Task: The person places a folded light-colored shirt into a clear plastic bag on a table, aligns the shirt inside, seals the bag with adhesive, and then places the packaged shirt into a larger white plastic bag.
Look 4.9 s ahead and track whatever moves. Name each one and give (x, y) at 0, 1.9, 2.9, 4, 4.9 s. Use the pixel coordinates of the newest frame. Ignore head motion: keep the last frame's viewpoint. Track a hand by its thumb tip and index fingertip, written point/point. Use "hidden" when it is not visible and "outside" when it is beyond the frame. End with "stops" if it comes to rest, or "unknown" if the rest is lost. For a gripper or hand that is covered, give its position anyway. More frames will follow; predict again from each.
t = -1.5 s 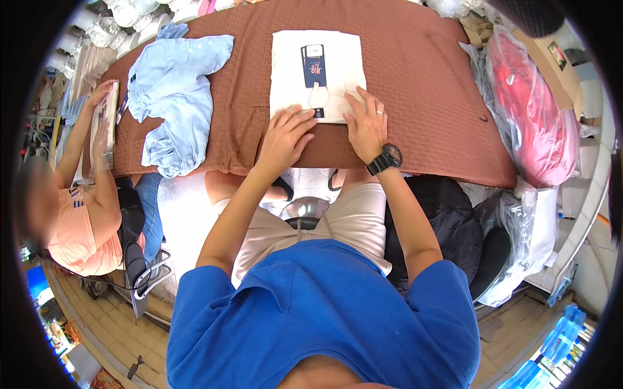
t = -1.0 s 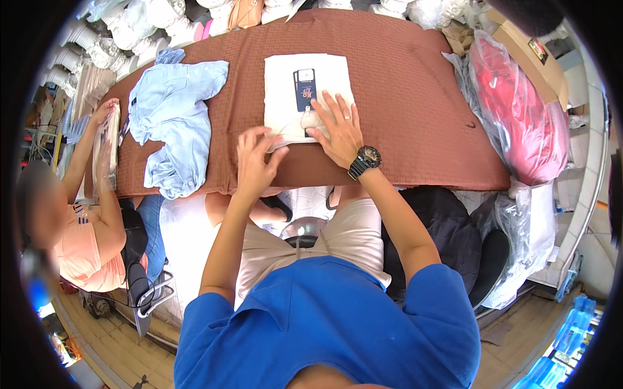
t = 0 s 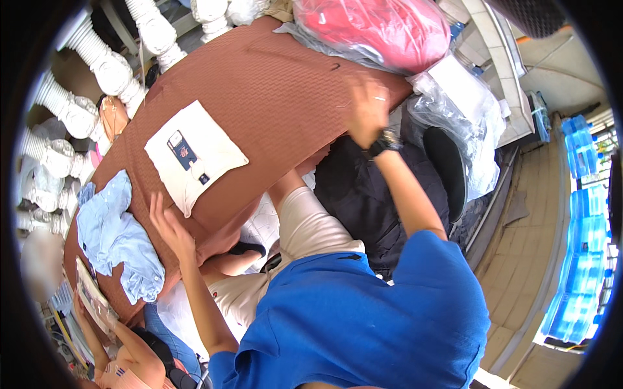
folded cream shirt with navy tag: (193, 156) (192, 152) (211, 170) stops
clear plastic bag: hidden (281, 82) (272, 100) (264, 99) (163, 99)
left hand: (168, 209)/(160, 194) (194, 183)/(189, 181) (229, 190)/(229, 190) (236, 118)/(250, 101) (156, 143)/(160, 130)
right hand: (349, 106)/(350, 76) (318, 66)/(310, 62) (306, 100)/(298, 99) (289, 123)/(293, 98) (201, 98)/(196, 93)

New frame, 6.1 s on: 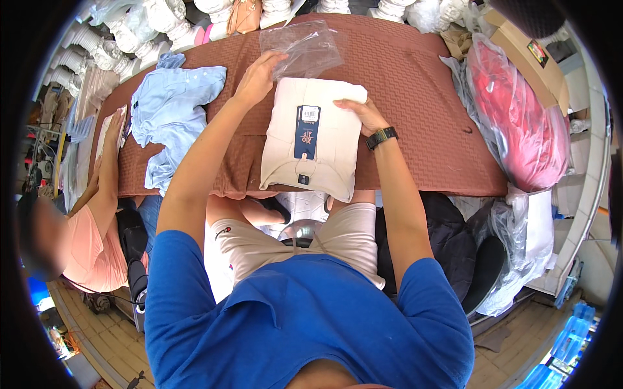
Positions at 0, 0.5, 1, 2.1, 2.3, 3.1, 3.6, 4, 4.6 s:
clear plastic bag: (303, 50) (300, 51) (298, 56) (300, 58) (310, 54) (310, 63) (317, 65) (315, 66) (309, 61)
left hand: (268, 69)/(286, 54) (276, 90)/(296, 74) (297, 106)/(310, 96) (324, 97)/(348, 83) (333, 101)/(356, 88) (320, 114)/(349, 104) (321, 120)/(349, 110) (316, 121)/(329, 111) (287, 112)/(293, 99)
right hand: (336, 102)/(336, 94) (346, 105)/(346, 95) (341, 89)/(334, 88) (332, 93)/(337, 79) (338, 94)/(343, 82) (347, 104)/(363, 100) (349, 117)/(366, 109) (352, 117)/(369, 108) (325, 112)/(314, 97)

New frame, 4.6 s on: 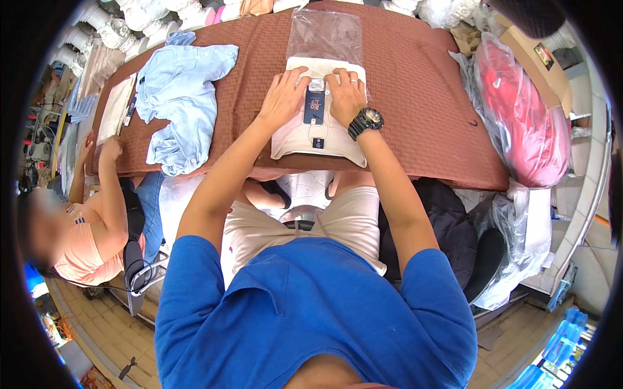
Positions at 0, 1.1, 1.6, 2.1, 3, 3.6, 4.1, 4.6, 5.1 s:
left hand: (301, 92)/(309, 79) (293, 89)/(290, 85) (288, 121)/(270, 106) (296, 131)/(296, 125) (316, 120)/(315, 110) (321, 121)/(312, 109) (320, 119)/(309, 106) stops
right hand: (338, 95)/(329, 79) (303, 118)/(307, 101) (358, 114)/(368, 102) (349, 137)/(358, 138) (351, 132)/(363, 125) (333, 116)/(335, 104) (364, 97)/(356, 81) (357, 90)/(350, 78) (328, 77)/(326, 71)

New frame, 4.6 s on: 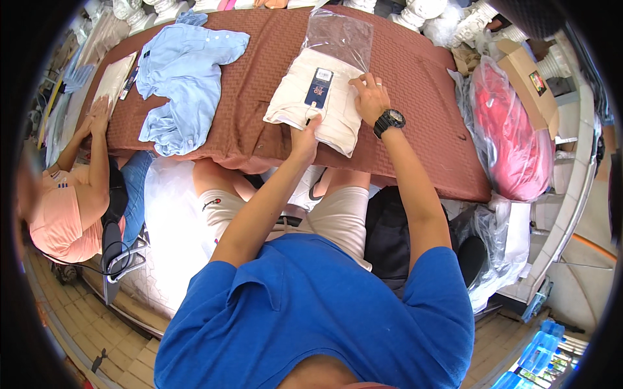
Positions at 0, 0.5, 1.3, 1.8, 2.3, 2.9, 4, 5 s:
folded cream shirt with navy tag: (318, 96) (321, 98) (325, 89) (326, 86) (330, 86) (327, 87) (323, 81) (321, 79)
clear plastic bag: (338, 45) (342, 45) (340, 42) (347, 46) (352, 49) (350, 48) (342, 52) (343, 51)
left hand: (321, 115)/(310, 102) (321, 115)/(307, 105) (328, 103)/(308, 94) (326, 99)/(304, 89) (330, 98)/(308, 89) (331, 101)/(309, 90) (320, 91)/(300, 79) (319, 91)/(299, 78)
right hand: (359, 94)/(354, 81) (334, 77)/(333, 71) (343, 80)/(342, 74) (367, 91)/(365, 90) (351, 86)/(347, 70) (325, 70)/(323, 63) (366, 102)/(366, 90) (349, 90)/(344, 86)

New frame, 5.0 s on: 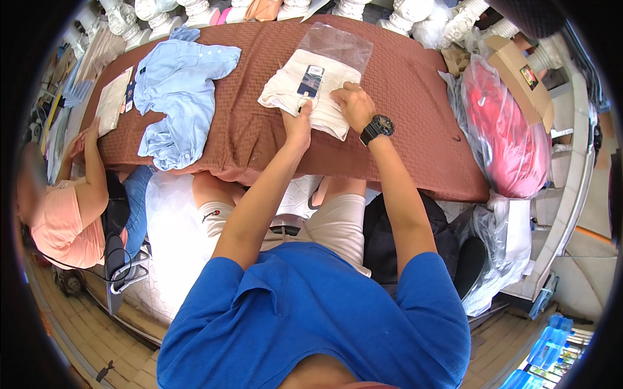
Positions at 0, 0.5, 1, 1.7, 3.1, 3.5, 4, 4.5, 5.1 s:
folded cream shirt with navy tag: (311, 89) (324, 85) (332, 91) (327, 87) (324, 100) (326, 100) (319, 52) (312, 102) (309, 103)
clear plastic bag: (331, 60) (339, 73) (346, 77) (329, 81) (317, 108) (314, 111) (315, 70) (312, 118) (308, 114)
left hand: (310, 101)/(290, 90) (317, 99)/(297, 86) (325, 100)/(314, 89) (322, 103)/(316, 92) (321, 101)/(322, 105) (320, 101)/(323, 100) (326, 79)/(332, 54) (320, 141)/(329, 116) (328, 137)/(336, 123)
right hand: (338, 98)/(333, 95) (339, 115)/(329, 109) (312, 98)/(325, 84) (303, 116)/(296, 105) (278, 151)/(268, 133) (277, 155)/(266, 136) (310, 120)/(332, 100) (308, 192)/(310, 187) (339, 146)/(346, 129)

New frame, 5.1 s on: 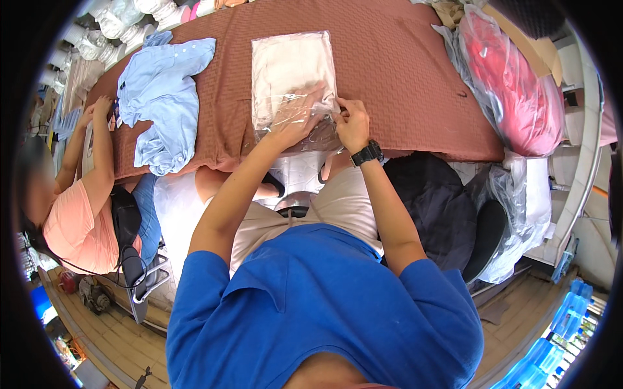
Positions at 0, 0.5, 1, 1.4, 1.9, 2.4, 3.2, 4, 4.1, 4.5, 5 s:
left hand: (320, 109)/(326, 93) (316, 120)/(336, 104) (313, 127)/(334, 109) (306, 119)/(312, 93) (319, 91)/(321, 68) (335, 68)/(338, 56) (333, 70)/(340, 51) (339, 72)/(341, 53) stops
right hand: (335, 117)/(338, 98) (330, 126)/(338, 99) (332, 137)/(340, 116) (319, 122)/(318, 101) (301, 112)/(298, 104) (300, 118)/(301, 116) (347, 42)/(349, 44) (348, 44)/(351, 42) stops

